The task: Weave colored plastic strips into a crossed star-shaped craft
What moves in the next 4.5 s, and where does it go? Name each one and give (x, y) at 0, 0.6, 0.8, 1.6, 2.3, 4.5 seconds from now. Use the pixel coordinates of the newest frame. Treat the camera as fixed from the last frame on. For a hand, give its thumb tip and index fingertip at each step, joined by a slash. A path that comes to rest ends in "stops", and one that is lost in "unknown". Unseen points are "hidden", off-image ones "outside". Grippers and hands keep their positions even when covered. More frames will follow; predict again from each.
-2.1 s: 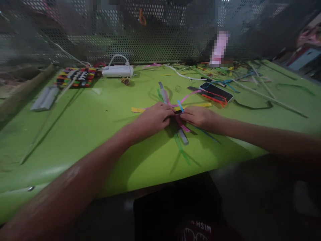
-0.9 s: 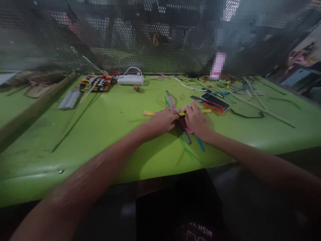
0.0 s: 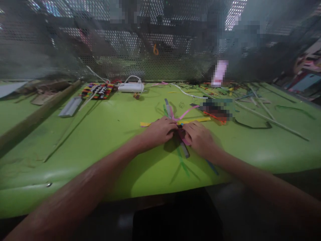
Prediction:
left hand: (172, 131)/(178, 131) (172, 131)/(176, 132) (172, 132)/(177, 131) (174, 132)/(177, 131) (175, 132)/(177, 132) (164, 128)/(170, 126)
right hand: (187, 131)/(181, 131) (184, 130)/(180, 131) (183, 128)/(178, 129) (181, 113)/(179, 115) (187, 141)/(182, 134) (182, 127)/(179, 126)

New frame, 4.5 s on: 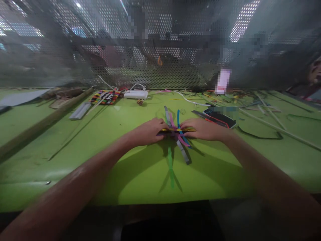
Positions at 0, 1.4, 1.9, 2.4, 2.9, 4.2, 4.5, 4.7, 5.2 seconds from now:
left hand: (164, 134)/(170, 132) (169, 137)/(174, 133) (169, 137)/(176, 134) (169, 137)/(177, 133) (171, 137)/(176, 134) (171, 137)/(177, 133) (170, 137)/(174, 129) (167, 137)/(169, 131) (167, 136)/(169, 134)
right hand: (182, 133)/(179, 132) (177, 138)/(173, 130) (181, 139)/(174, 131) (174, 139)/(173, 131) (181, 141)/(174, 131) (177, 139)/(174, 131) (176, 138)/(173, 129) stops

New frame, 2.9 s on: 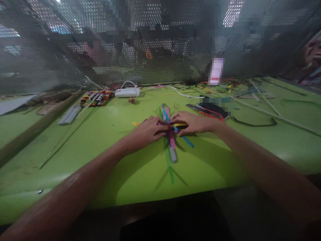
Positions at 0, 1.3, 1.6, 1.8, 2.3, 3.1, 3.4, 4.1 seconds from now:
left hand: (166, 133)/(172, 129) (166, 133)/(172, 128) (165, 132)/(169, 124) (162, 133)/(164, 127) (162, 132)/(164, 130) stops
right hand: (176, 136)/(170, 126) (172, 134)/(169, 126) (172, 133)/(169, 125) (170, 133)/(169, 126) (172, 131)/(171, 127) (173, 130)/(174, 129) (173, 130)/(176, 131) (173, 130)/(170, 126)

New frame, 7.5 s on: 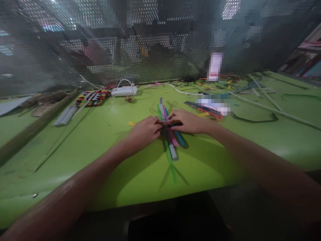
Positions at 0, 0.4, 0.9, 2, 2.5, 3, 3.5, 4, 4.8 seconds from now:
right hand: (169, 128)/(167, 127) (171, 129)/(166, 124) (174, 131)/(166, 121) (170, 131)/(163, 116) (171, 131)/(168, 126) (171, 130)/(170, 125) (170, 129)/(171, 126) (170, 129)/(171, 125) (170, 129)/(168, 123)

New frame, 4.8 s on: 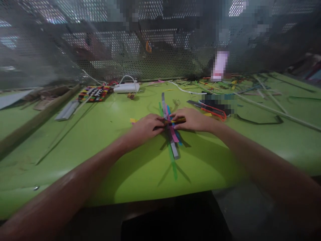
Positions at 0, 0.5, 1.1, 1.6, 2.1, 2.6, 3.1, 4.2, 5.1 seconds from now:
left hand: (163, 127)/(167, 128) (163, 128)/(167, 129) (163, 127)/(166, 126) (162, 127)/(166, 126) (162, 127)/(165, 127) (162, 127)/(166, 127) (162, 127)/(165, 127) (163, 128)/(165, 127) (161, 127)/(170, 117)

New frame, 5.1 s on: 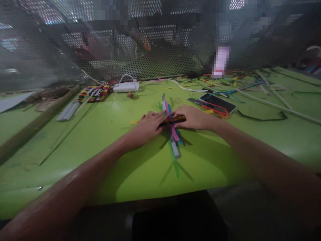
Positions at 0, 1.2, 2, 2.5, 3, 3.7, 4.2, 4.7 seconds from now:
left hand: (162, 125)/(170, 115) (162, 125)/(169, 113) (163, 126)/(170, 119) (164, 125)/(169, 121) (162, 125)/(169, 119) (162, 125)/(166, 119) (160, 125)/(166, 121) (161, 125)/(165, 124)

